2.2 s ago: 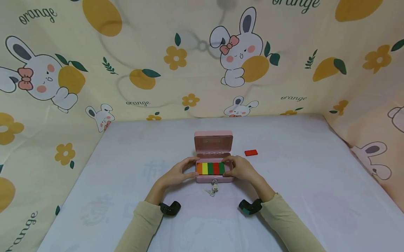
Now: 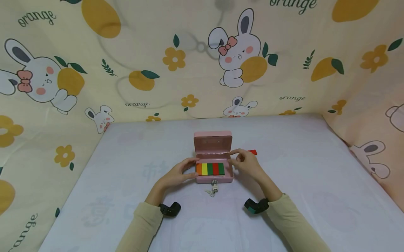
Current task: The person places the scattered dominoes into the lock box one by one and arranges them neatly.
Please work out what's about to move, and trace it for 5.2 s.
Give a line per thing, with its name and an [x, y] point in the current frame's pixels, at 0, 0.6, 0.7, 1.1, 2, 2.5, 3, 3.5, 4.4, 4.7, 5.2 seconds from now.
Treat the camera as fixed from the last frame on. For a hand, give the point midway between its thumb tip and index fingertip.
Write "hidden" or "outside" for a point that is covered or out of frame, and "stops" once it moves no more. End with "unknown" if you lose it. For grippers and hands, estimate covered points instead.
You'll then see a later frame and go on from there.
red domino: [253, 152] [253, 152] [253, 152] [249, 152] [250, 152] [250, 152] [248, 153] [248, 154] [249, 154] [248, 156] [245, 156]
right hand: [235, 158] [245, 153] [247, 153] [250, 152] [257, 153] [257, 154] [254, 154] [256, 155] [256, 155] [255, 157] [251, 157]

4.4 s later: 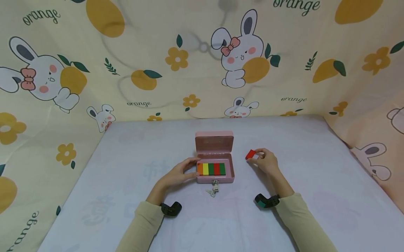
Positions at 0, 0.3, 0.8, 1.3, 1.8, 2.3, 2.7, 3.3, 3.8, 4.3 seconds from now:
red domino: [250, 155] [249, 157] [247, 157] [244, 156] [240, 157] [238, 159] [236, 160] [233, 162] [231, 164] [230, 164]
right hand: [257, 156] [256, 157] [253, 157] [251, 156] [247, 158] [245, 160] [243, 162] [240, 163] [238, 164] [237, 165]

